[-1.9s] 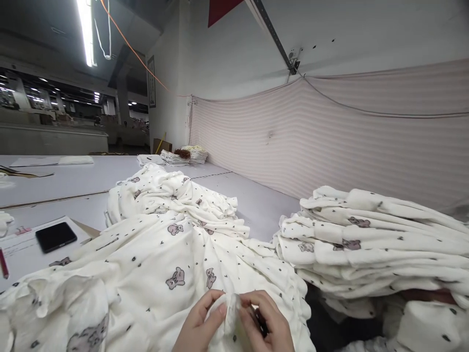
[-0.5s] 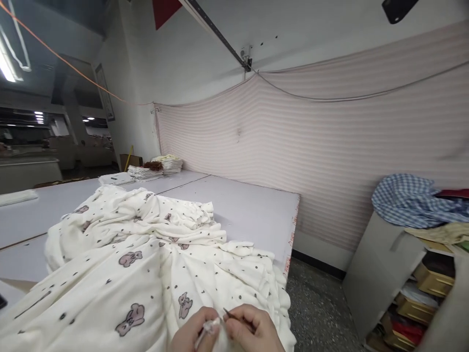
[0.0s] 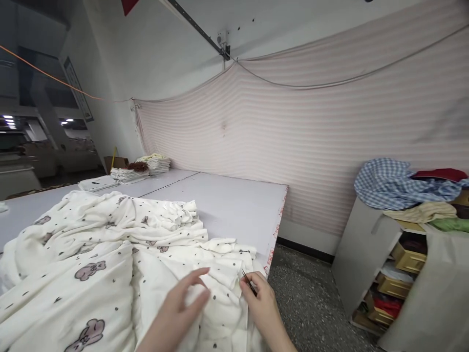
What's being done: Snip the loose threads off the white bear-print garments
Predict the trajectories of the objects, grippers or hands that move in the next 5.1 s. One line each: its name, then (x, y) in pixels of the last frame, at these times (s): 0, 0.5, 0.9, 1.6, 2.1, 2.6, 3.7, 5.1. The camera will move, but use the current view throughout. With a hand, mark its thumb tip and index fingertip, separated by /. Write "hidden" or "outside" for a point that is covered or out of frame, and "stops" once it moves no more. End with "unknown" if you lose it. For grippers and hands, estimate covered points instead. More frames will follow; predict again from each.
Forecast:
black thread snips: (249, 283) (259, 279) (247, 287) (244, 321) (240, 327) (238, 333) (241, 323) (226, 311)
white bear-print garment: (187, 298) (194, 292) (195, 293) (179, 314) (179, 315) (176, 320) (176, 319) (171, 318)
left hand: (201, 286)/(203, 270) (222, 276)/(224, 281) (209, 290)/(204, 299) (204, 319)/(206, 325) (201, 329)/(201, 341) (198, 336)/(199, 351) (199, 336)/outside (204, 312)/(205, 322)
right hand: (240, 284)/(240, 290) (253, 274)/(250, 277) (240, 289)/(235, 285) (231, 323)/(230, 321) (229, 325)/(224, 327) (229, 336)/(223, 329) (227, 324)/(221, 325) (214, 310)/(215, 309)

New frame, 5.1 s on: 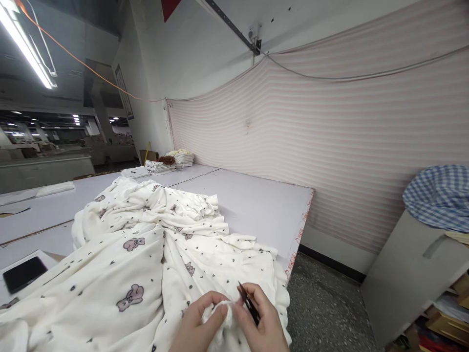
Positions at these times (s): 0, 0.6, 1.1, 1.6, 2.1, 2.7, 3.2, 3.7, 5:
black thread snips: (249, 304) (252, 311) (277, 296) (267, 308) (258, 290) (240, 306) (239, 308) (240, 308) (277, 292)
white bear-print garment: (198, 298) (200, 293) (182, 296) (206, 293) (204, 295) (197, 294) (195, 293) (196, 295) hidden
left hand: (228, 300)/(228, 309) (237, 301)/(238, 310) (178, 252)/(186, 257) (232, 297)/(239, 292) (225, 301)/(226, 302) (224, 301)/(224, 299) (221, 298)/(221, 307) (223, 303)/(223, 307) unknown
right hand: (238, 300)/(237, 299) (240, 306)/(236, 306) (270, 291)/(270, 296) (257, 297)/(254, 284) (249, 287)/(249, 292) (229, 293)/(227, 300) (226, 310)/(223, 308) (226, 309)/(224, 314) (266, 287)/(265, 285)

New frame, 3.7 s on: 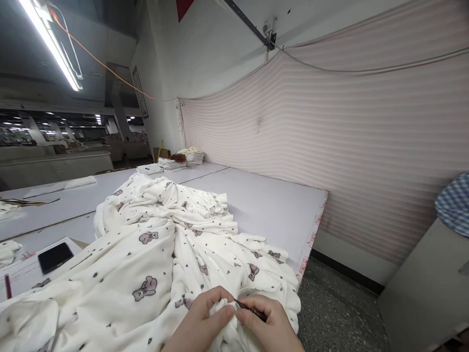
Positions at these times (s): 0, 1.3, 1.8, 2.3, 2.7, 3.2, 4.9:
black thread snips: (251, 310) (288, 296) (280, 301) (278, 334) (271, 313) (242, 328) (276, 311)
white bear-print garment: (206, 292) hidden (185, 308) (210, 308) (210, 309) (199, 302) hidden
right hand: (236, 310)/(234, 313) (277, 291)/(275, 288) (277, 298)/(272, 287) (263, 329)/(266, 308) (259, 307)/(257, 313) (229, 321)/(226, 308) (263, 302)/(261, 304)

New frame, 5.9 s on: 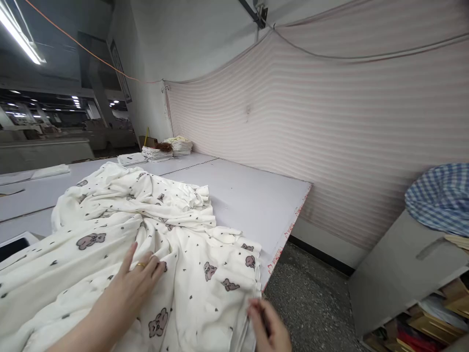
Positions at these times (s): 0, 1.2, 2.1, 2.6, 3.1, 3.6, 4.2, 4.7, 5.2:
black thread snips: (261, 315) (247, 297) (243, 301) (234, 300) (236, 296) (245, 290) (243, 289) (265, 279) (255, 295)
white bear-print garment: (209, 288) (202, 276) (195, 283) (197, 277) (196, 278) (197, 277) (199, 276) (179, 276) (196, 272)
left hand: (138, 282)/(164, 263) (224, 282)/(229, 283) (220, 294)/(232, 296) (219, 283)/(220, 286) (222, 294)/(225, 281) (217, 285)/(222, 275) (226, 285)/(227, 277) (174, 230)/(174, 233) (221, 278)/(228, 279)
right hand: (249, 309)/(245, 303) (237, 294)/(234, 282) (232, 296)/(228, 301) (222, 296)/(223, 286) (227, 289)/(223, 292) (233, 286)/(231, 292) (235, 283)/(234, 294) (257, 276)/(259, 270) (246, 285)/(244, 287)

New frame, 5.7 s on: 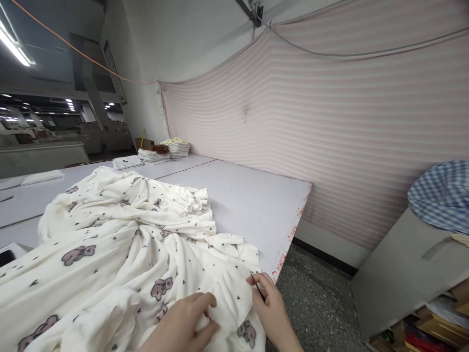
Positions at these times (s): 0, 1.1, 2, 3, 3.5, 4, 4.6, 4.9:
black thread snips: (259, 288) hidden (225, 315) (239, 314) (237, 317) (260, 270) (248, 273) (253, 265)
white bear-print garment: (202, 293) (187, 299) (188, 296) (188, 299) (188, 295) (185, 287) (201, 279) (205, 283)
left hand: (211, 322)/(214, 316) (217, 309)/(224, 303) (212, 299)/(216, 316) (216, 308)/(215, 317) (219, 306)/(219, 318) (176, 238)/(181, 247) (204, 292)/(197, 295) (203, 305)/(203, 313)

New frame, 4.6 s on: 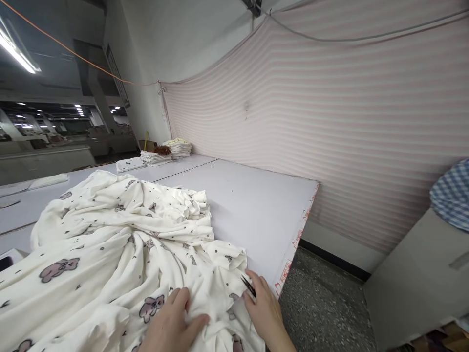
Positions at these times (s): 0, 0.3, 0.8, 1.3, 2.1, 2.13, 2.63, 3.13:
black thread snips: (248, 286) (253, 279) (241, 318) (225, 333) (207, 325) (207, 324) (210, 307) (207, 321)
white bear-print garment: (194, 295) (198, 300) (187, 309) (185, 311) (178, 311) stops
left hand: (197, 312)/(189, 316) (194, 329)/(194, 339) (191, 330)/(200, 321) (190, 329)/(199, 316) (185, 317)/(188, 334) (184, 317)/(190, 331) (190, 322)/(189, 337) (189, 315)/(195, 317)
right hand: (248, 294)/(244, 280) (248, 276)/(246, 287) (230, 312)/(230, 302) (218, 329)/(214, 319) (194, 326)/(198, 313) (192, 323)/(196, 312) (201, 303)/(203, 311) (195, 317)/(195, 311)

